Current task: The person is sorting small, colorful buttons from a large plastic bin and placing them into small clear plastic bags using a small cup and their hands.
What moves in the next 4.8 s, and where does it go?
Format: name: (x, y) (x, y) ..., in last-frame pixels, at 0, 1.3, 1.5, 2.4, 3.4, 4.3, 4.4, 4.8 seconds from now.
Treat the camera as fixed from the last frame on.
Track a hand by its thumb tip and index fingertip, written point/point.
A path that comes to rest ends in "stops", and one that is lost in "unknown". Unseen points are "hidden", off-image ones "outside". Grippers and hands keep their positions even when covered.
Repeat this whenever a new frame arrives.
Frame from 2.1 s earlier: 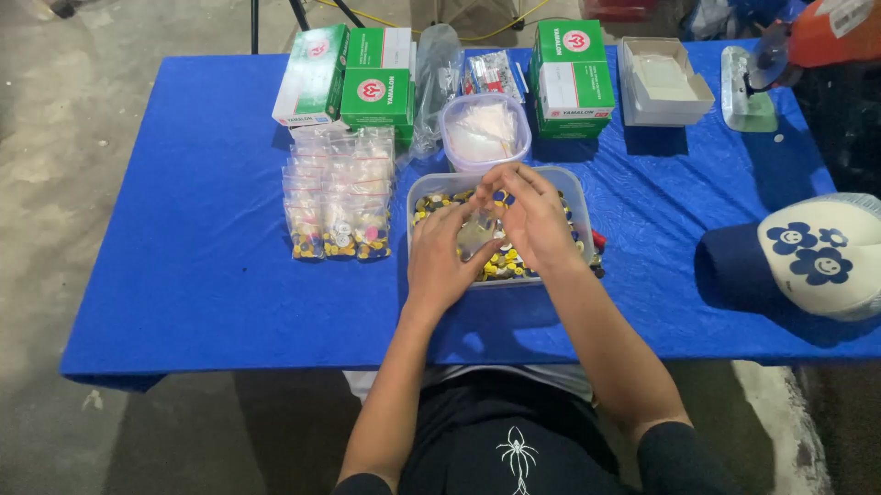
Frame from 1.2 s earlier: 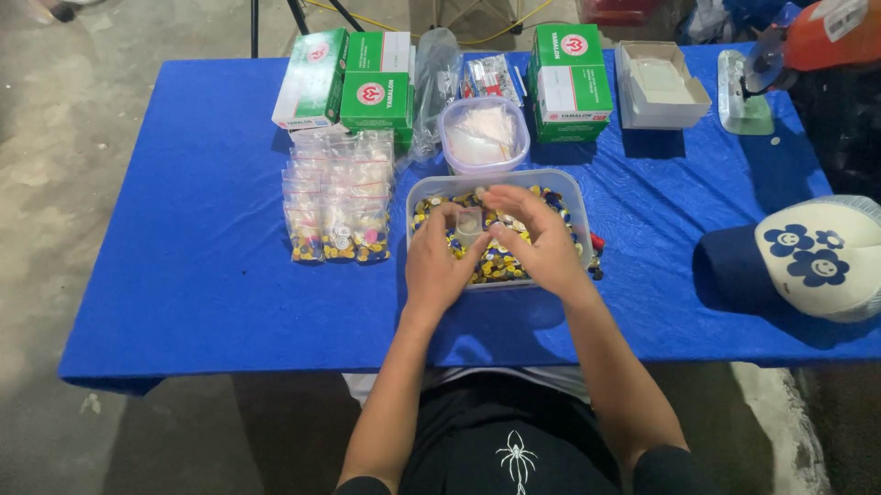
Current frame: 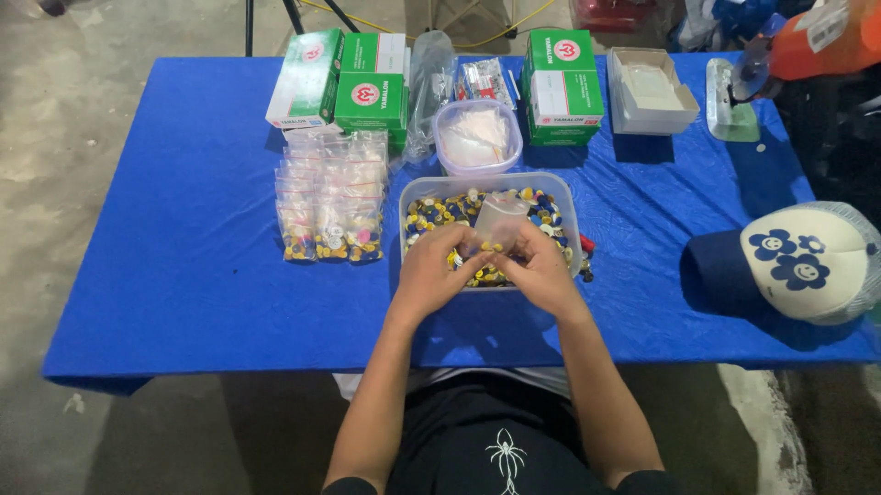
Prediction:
small clear zip bag: (498, 227) (451, 222) (454, 220) (460, 224) (463, 227) (474, 232) stops
white button: hidden hidden hidden (501, 243) (514, 225) (519, 210) (512, 210) (484, 210)
left hand: (492, 256)/(472, 255) (449, 227)/(445, 225) (462, 228)/(448, 206) (465, 234)/(466, 209) (468, 240)/(469, 204) (488, 241)/(474, 210) stops
right hand: (488, 254)/(490, 236) (490, 259)/(476, 233) (495, 254)/(485, 231) (494, 246)/(487, 231) (512, 231)/(506, 220) (519, 207)/(508, 195) (511, 206)/(499, 194) (493, 211)/(480, 202)

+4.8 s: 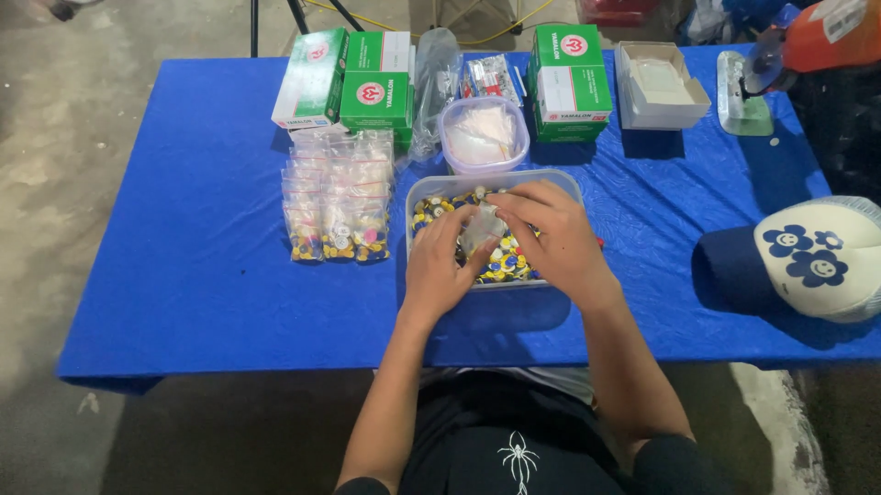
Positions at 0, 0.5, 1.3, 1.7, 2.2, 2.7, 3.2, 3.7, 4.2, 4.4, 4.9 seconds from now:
small clear zip bag: (479, 230) (478, 232) (508, 224) (502, 238) (453, 205) (438, 202) (441, 202) (433, 204) (445, 215) (440, 225) (459, 232)
left hand: (499, 242)/(478, 209) (498, 245)/(472, 215) (497, 253)/(484, 246) (496, 255)/(484, 253) (449, 224)/(443, 228) (449, 218)/(439, 231) (444, 219)/(438, 230) (434, 223)/(426, 235) (449, 220)/(436, 203) (451, 219)/(441, 194) (489, 243)/(455, 197)
right hand: (498, 208)/(484, 199) (495, 204)/(477, 191) (504, 251)/(503, 235) (502, 256)/(504, 253) (489, 221)/(506, 198) (522, 222)/(500, 213) (498, 230)/(492, 220) (491, 247)/(480, 223) (528, 202)/(505, 193) (508, 227)/(499, 217) (493, 229)/(482, 215)

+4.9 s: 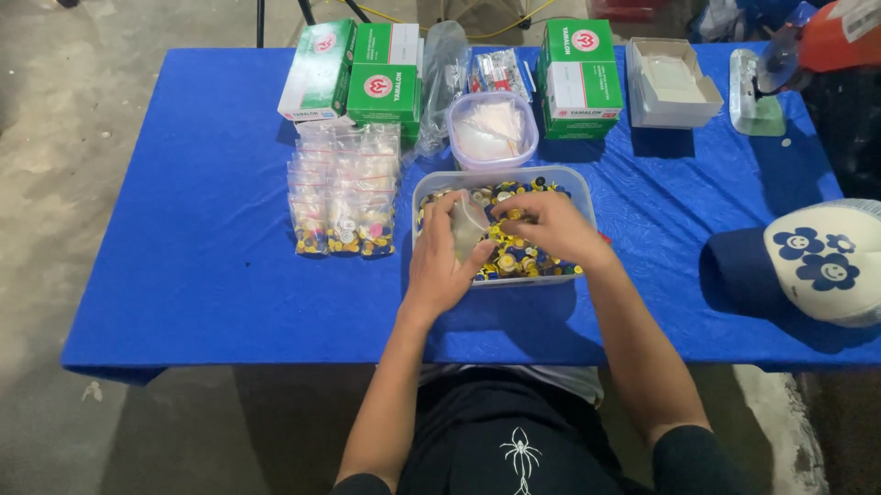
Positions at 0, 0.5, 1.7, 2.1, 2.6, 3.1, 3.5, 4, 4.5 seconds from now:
small clear zip bag: (467, 228) (482, 230) (483, 228) (484, 230) (474, 237) (494, 244) (511, 248) (511, 227) (504, 229)
yellow buttons: (512, 216) (539, 182) hidden hidden hidden hidden hidden hidden hidden
left hand: (497, 241)/(464, 193) (504, 239)/(484, 209) (505, 241)/(477, 215) (505, 243)/(474, 215) (499, 237)/(461, 234) (512, 259)/(486, 229) (504, 254)/(485, 254) stops
right hand: (501, 226)/(489, 212) (534, 192)/(522, 169) (506, 202)/(477, 195) (504, 203)/(471, 193) (496, 253)/(491, 199) (488, 256)/(485, 238) (498, 259)/(492, 235) (502, 252)/(496, 232) (498, 259)/(496, 247)

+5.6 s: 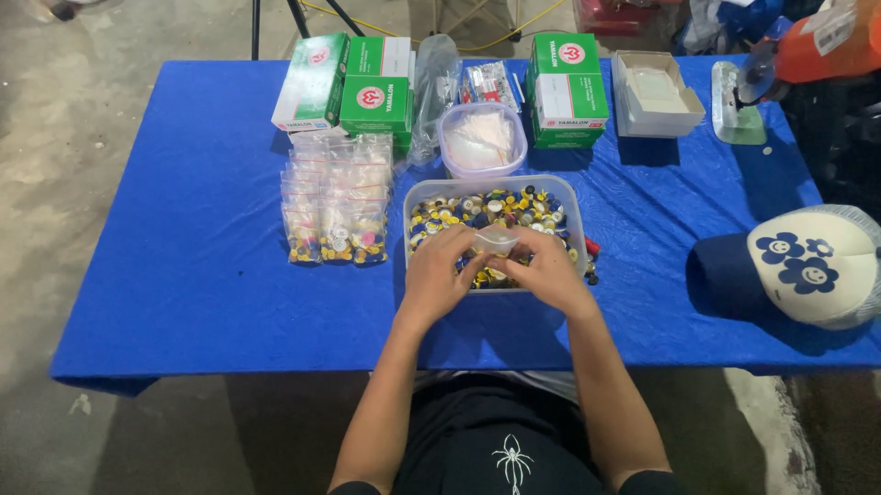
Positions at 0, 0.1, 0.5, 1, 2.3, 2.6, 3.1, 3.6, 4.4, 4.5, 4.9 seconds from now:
small clear zip bag: (494, 243) (491, 238) (478, 236) (494, 247) (461, 231) (457, 235) (456, 236) (458, 237) (474, 246) stops
orange buttons: hidden hidden hidden hidden (495, 252) (507, 242) (514, 237) (513, 235) (514, 225) (514, 221) (504, 208)
left hand: (494, 255)/(483, 255) (493, 253)/(475, 257) (496, 257)/(476, 252) (487, 255)/(478, 255) (472, 241)/(456, 248) (467, 239)/(452, 252) (459, 237)/(446, 242) (477, 240)/(459, 210) (495, 250)/(472, 240) (495, 255)/(473, 235) (501, 259)/(475, 227)
right hand: (481, 259)/(489, 251) (480, 261)/(491, 254) (488, 257)/(488, 241) (494, 253)/(483, 246) (489, 262)/(479, 245) (499, 248)/(491, 235) (508, 246)/(498, 230) (507, 243)/(495, 225) (510, 235)/(505, 211) (512, 229)/(507, 211) (505, 212)/(496, 196)

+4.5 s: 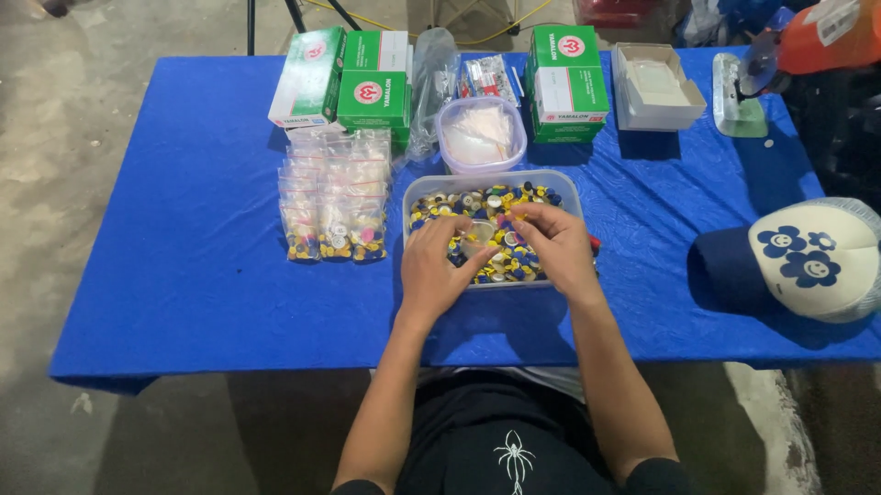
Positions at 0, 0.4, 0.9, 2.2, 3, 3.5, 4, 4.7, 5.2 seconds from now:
small clear zip bag: (476, 241) (478, 242) (480, 241) (479, 238) (500, 224) (490, 239) (495, 241) (501, 242) (448, 229)
left hand: (495, 250)/(473, 231) (502, 254)/(476, 222) (501, 256)/(474, 234) (493, 245)/(479, 223) (489, 251)/(466, 197) (488, 258)/(477, 206) (495, 256)/(474, 258) (496, 252)/(488, 253) (455, 243)/(437, 249)
right hand: (513, 224)/(508, 206) (505, 206)/(497, 190) (495, 211)/(479, 202) (507, 248)/(501, 214) (491, 253)/(504, 231) (498, 252)/(499, 250) (490, 258)/(488, 245) (503, 252)/(501, 248) (505, 249)/(501, 236)

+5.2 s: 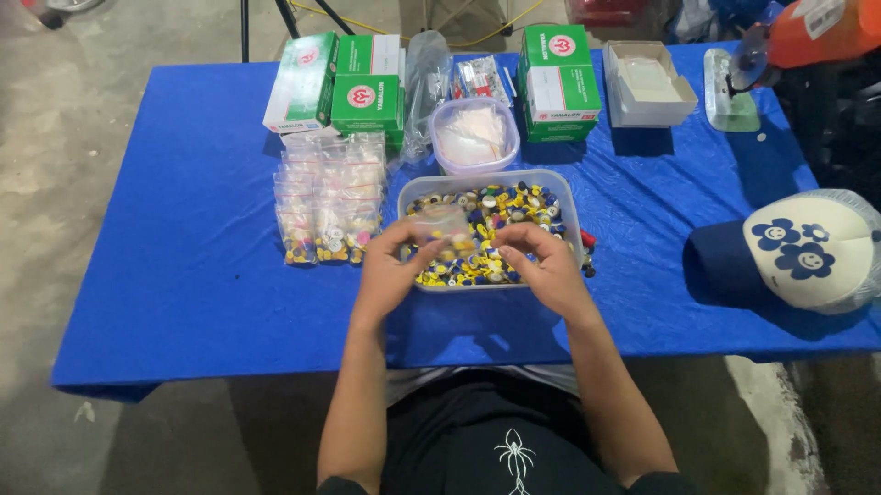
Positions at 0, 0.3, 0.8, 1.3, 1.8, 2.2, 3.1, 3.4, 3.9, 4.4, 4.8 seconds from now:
small clear zip bag: (440, 230) (325, 232) (320, 239) (326, 243) stops
small clear zip bag: hidden hidden hidden hidden hidden hidden hidden hidden (476, 142) (482, 238) (481, 229)
left hand: (447, 243)/(429, 250) (323, 242)/(316, 246) (316, 250)/(297, 226) (340, 266)/(314, 250) (430, 230)/(416, 224) (475, 171)/(467, 174) (448, 181)/(447, 184) (449, 179)/(447, 182) (456, 177)/(449, 181) (500, 214)/(487, 206) (493, 200)/(488, 193)
right hand: (498, 248)/(494, 235) (498, 247)/(493, 236) (497, 247)/(492, 237) (497, 247)/(492, 238) (498, 247)/(492, 238) (493, 249)/(488, 241) (453, 177)/(471, 167) (451, 175)/(468, 166) (471, 160)/(476, 158) (504, 217)/(498, 232) (495, 230)/(495, 231)

